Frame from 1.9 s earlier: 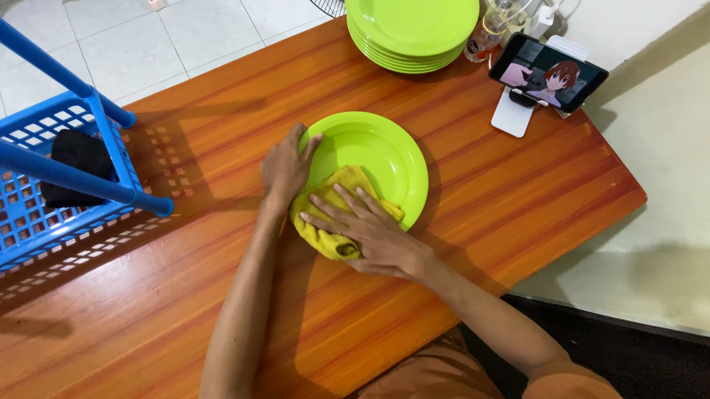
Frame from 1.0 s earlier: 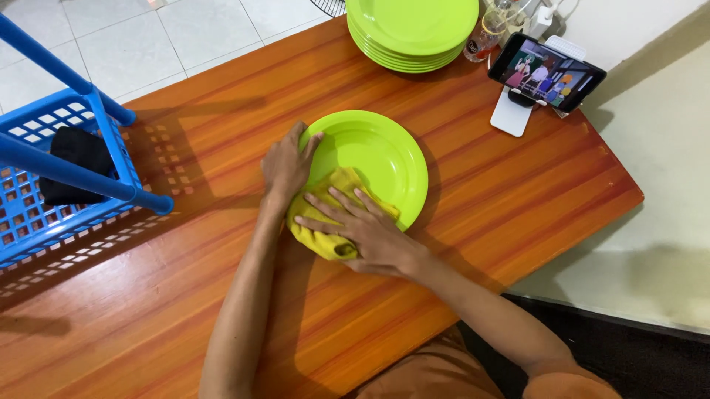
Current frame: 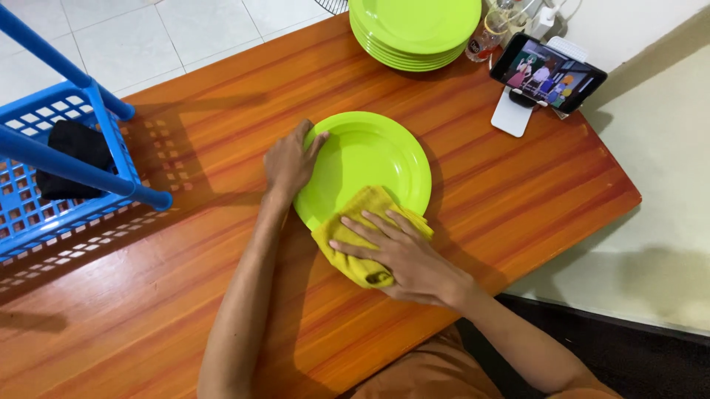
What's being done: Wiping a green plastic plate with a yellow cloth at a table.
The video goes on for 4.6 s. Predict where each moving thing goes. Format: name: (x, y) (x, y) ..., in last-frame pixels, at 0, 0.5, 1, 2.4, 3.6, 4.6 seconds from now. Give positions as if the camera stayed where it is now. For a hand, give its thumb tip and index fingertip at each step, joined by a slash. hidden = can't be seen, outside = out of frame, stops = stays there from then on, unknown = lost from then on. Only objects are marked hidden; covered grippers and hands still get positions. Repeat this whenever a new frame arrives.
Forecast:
yellow cloth: (371, 236) (345, 221) (346, 221) (399, 203) (389, 216) (339, 209)
right hand: (370, 281)/(331, 242) (346, 269)/(307, 229) (345, 268)/(306, 226) (384, 240)/(364, 210) (379, 253)/(359, 222) (332, 260)/(304, 215)

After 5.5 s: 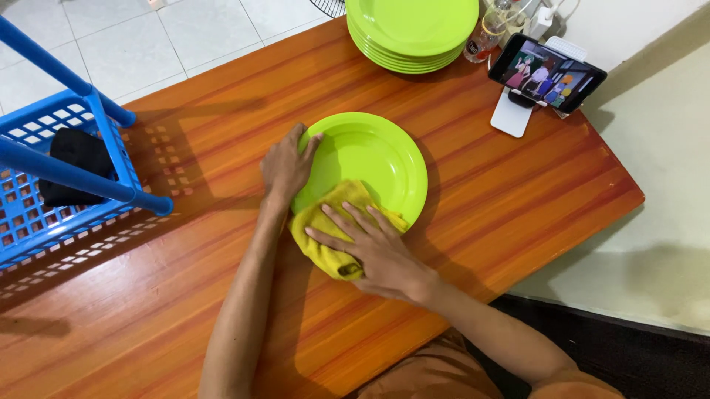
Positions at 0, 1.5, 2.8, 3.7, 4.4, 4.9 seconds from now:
yellow cloth: (344, 229) (349, 218) (336, 209) (335, 229) (331, 226) (342, 215)
right hand: (333, 274)/(305, 231) (350, 262)/(316, 221) (338, 260)/(302, 214) (340, 270)/(296, 239) (328, 271)/(291, 239) (327, 254)/(308, 213)

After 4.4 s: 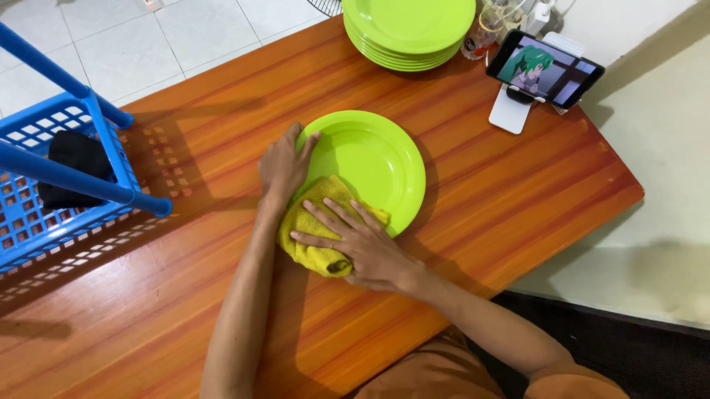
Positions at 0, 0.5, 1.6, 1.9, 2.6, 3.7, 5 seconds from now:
yellow cloth: (328, 226) (339, 215) (326, 226) (326, 214) (373, 211) (340, 239) (339, 214)
right hand: (326, 271)/(288, 240) (325, 254)/(305, 213) (331, 266)/(289, 237) (327, 248)/(304, 210) (357, 256)/(337, 212) (356, 277)/(297, 252) (324, 261)/(299, 211)

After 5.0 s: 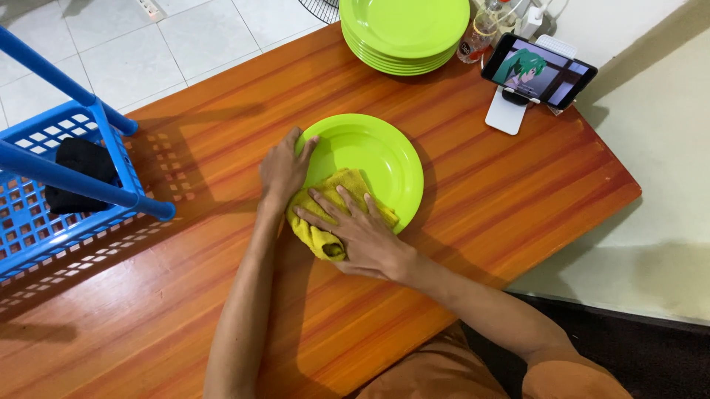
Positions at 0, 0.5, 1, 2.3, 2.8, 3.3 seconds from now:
yellow cloth: (337, 214) (331, 218) (328, 217) (336, 226) (334, 224) (370, 182)
right hand: (323, 261)/(298, 212) (330, 262)/(288, 224) (323, 267)/(283, 227) (330, 270)/(294, 233) (323, 272)/(293, 229) (358, 228)/(330, 185)

